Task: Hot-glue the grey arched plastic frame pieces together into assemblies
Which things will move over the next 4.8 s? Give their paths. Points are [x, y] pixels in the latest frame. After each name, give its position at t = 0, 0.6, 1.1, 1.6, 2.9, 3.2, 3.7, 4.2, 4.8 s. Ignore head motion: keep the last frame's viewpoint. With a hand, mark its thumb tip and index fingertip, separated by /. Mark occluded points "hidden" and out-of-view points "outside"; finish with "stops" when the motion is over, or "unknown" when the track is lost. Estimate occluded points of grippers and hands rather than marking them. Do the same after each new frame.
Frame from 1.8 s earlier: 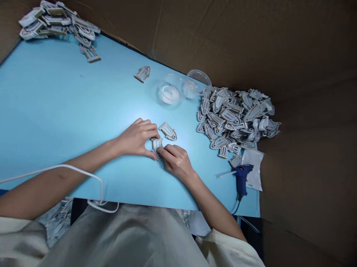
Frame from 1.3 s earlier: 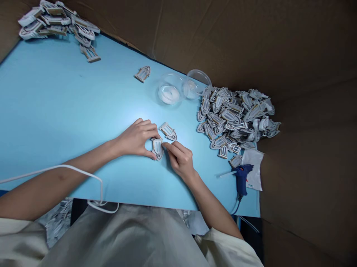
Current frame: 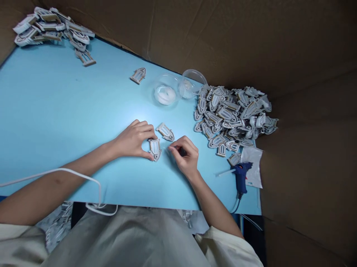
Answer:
grey arched frame piece: [155, 149] [154, 149] [154, 149] [154, 148] [154, 149] [153, 142] [154, 143] [154, 143] [158, 141]
grey arched frame piece: [165, 132] [165, 132] [165, 132] [165, 132] [175, 138] [181, 144] [173, 137] [166, 142] [166, 140]
left hand: [155, 160]/[155, 141] [154, 160]/[155, 141] [154, 160]/[156, 141] [154, 160]/[156, 141] [155, 159]/[156, 139] [154, 153]/[155, 135] [153, 152]/[158, 134] [155, 152]/[155, 135] [158, 145]/[160, 128]
right hand: [170, 145]/[169, 147] [167, 174]/[178, 181] [159, 157]/[154, 148] [156, 158]/[153, 151] [176, 145]/[188, 129] [183, 153]/[200, 141] [176, 144]/[174, 139] [167, 148]/[167, 132] [165, 146]/[166, 135]

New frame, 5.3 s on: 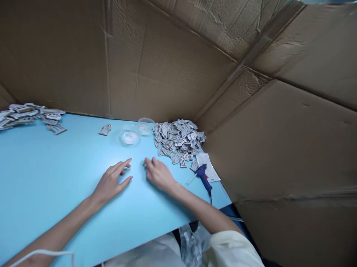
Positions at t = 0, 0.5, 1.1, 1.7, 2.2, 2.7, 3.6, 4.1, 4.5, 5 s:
grey arched frame piece: hidden hidden hidden [118, 170] [128, 175] [129, 178] stops
grey arched frame piece: hidden hidden hidden [122, 174] [142, 172] stops
small translucent plastic film: hidden hidden hidden hidden hidden hidden [138, 143] [132, 169] [129, 170] [133, 187]
small translucent plastic film: hidden hidden hidden hidden hidden hidden hidden [134, 168] [145, 167] [140, 178]
left hand: [129, 175]/[133, 159] [122, 165]/[124, 162] [35, 147]/[38, 139] [110, 170]/[119, 163] [131, 183]/[130, 170] [125, 168]/[123, 171] [124, 165]/[124, 164] [130, 169]/[130, 173] [127, 172]/[128, 175] [131, 185]/[137, 186]
right hand: [149, 167]/[147, 158] [145, 146]/[144, 143] [54, 130]/[52, 121] [126, 181]/[119, 170] [139, 178]/[139, 164] [137, 137]/[131, 136] [135, 143]/[134, 141] [133, 165]/[135, 167] [144, 164]/[145, 162] [138, 173]/[138, 174]

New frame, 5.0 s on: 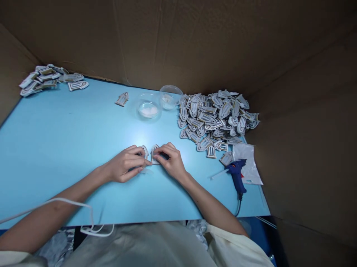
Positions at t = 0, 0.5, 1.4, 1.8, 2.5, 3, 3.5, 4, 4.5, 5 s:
grey arched frame piece: [143, 154] [143, 154] [143, 154] [143, 154] [143, 154] [143, 154] [143, 154] [143, 158] [144, 156] [148, 160]
blue hot glue gun: [236, 171] [236, 171] [236, 171] [236, 171] [236, 171] [236, 171] [236, 171] [238, 168] [260, 174] [208, 154]
small translucent plastic film: [144, 169] [142, 160] hidden hidden hidden [140, 151] [140, 159] [142, 160] hidden hidden
small translucent plastic film: [154, 160] [151, 159] [142, 154] [141, 154] [149, 152] [152, 155] [156, 158] [156, 158] [156, 158] hidden
left hand: [143, 168]/[150, 169] [143, 158]/[145, 161] [137, 148]/[137, 153] [137, 148]/[137, 153] [138, 150]/[139, 155] [137, 146]/[138, 150] [135, 142]/[138, 137] [140, 152]/[145, 150] [148, 161]/[153, 160] [154, 164]/[160, 148]
right hand: [153, 154]/[152, 155] [152, 157]/[151, 152] [143, 157]/[139, 155] [142, 157]/[138, 155] [143, 157]/[143, 148] [143, 157]/[140, 153] [152, 121]/[151, 118] [229, 170]/[232, 166] [251, 175]/[252, 177] [200, 156]/[199, 166]

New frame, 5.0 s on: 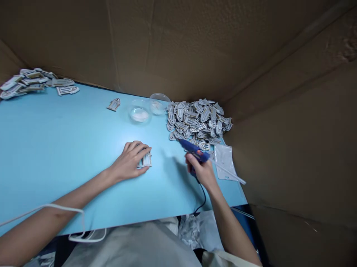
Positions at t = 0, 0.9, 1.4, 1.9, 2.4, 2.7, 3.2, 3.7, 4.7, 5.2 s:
grey arched frame piece: [139, 162] [133, 158] [133, 158] [133, 158] [132, 158] [132, 159] [131, 157] [132, 165] [128, 173] [128, 173]
grey arched frame piece: [147, 159] [140, 153] [139, 153] [139, 153] [139, 153] [139, 154] [141, 152] [142, 159] [137, 156] [138, 155]
blue hot glue gun: [194, 151] [152, 156] [152, 156] [152, 155] [152, 156] [151, 155] [165, 144] [169, 143] [164, 145] [150, 156]
left hand: [146, 165]/[152, 150] [143, 163]/[140, 146] [143, 164]/[140, 146] [143, 164]/[141, 146] [143, 164]/[140, 146] [143, 164]/[140, 146] [141, 160]/[141, 141] [134, 163]/[145, 151] [135, 161]/[140, 145] [143, 162]/[137, 149]
right hand: [187, 153]/[187, 163] [153, 161]/[160, 165] [153, 161]/[161, 166] [153, 161]/[161, 166] [153, 160]/[161, 166] [152, 159]/[158, 164] [163, 149]/[161, 153] [166, 146]/[164, 152] [161, 151]/[163, 156] [150, 161]/[158, 166]

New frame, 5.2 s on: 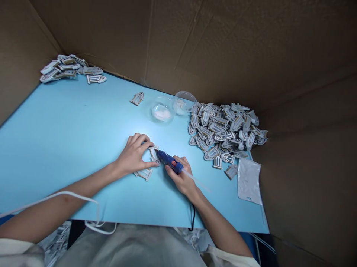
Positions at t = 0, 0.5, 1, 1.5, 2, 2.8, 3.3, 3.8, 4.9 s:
grey arched frame piece: [143, 174] [143, 174] [143, 174] [143, 174] [143, 174] [149, 165] [149, 166] stops
grey arched frame piece: [155, 155] [154, 155] [154, 155] [156, 155] [158, 145] stops
blue hot glue gun: [170, 161] [169, 161] [169, 161] [178, 157] [189, 152] [161, 176] [161, 174] [161, 174] [182, 167]
left hand: [158, 164]/[154, 148] [158, 164]/[154, 148] [158, 163]/[154, 149] [158, 164]/[154, 149] [135, 178]/[138, 159] [146, 169]/[149, 160] stops

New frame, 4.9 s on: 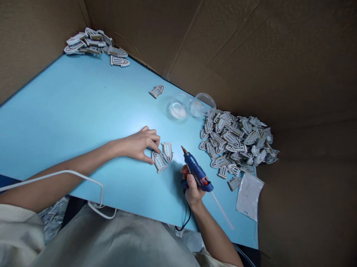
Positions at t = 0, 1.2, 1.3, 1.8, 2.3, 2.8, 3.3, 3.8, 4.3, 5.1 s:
grey arched frame piece: [160, 162] [158, 150] [158, 151] [158, 152] [158, 153] [159, 154] [161, 160] [167, 168] [171, 164] [170, 173]
blue hot glue gun: [195, 170] [173, 165] [173, 164] [173, 161] [173, 161] [203, 161] [261, 200] [245, 205] stops
left hand: [156, 163]/[158, 156] [157, 162]/[160, 145] [156, 157]/[159, 145] [156, 152]/[158, 147] [156, 152]/[158, 147] [157, 153]/[159, 147] [156, 158]/[158, 150] [160, 164]/[164, 155] [162, 166]/[165, 152] [164, 177]/[169, 165]
right hand: [186, 174]/[180, 171] [169, 167]/[177, 176] [169, 167]/[177, 175] [169, 165]/[176, 174] [169, 165]/[177, 175] [195, 163]/[188, 164] [248, 196]/[250, 201] [203, 176]/[195, 168] [159, 192]/[173, 202] [164, 166]/[165, 172]

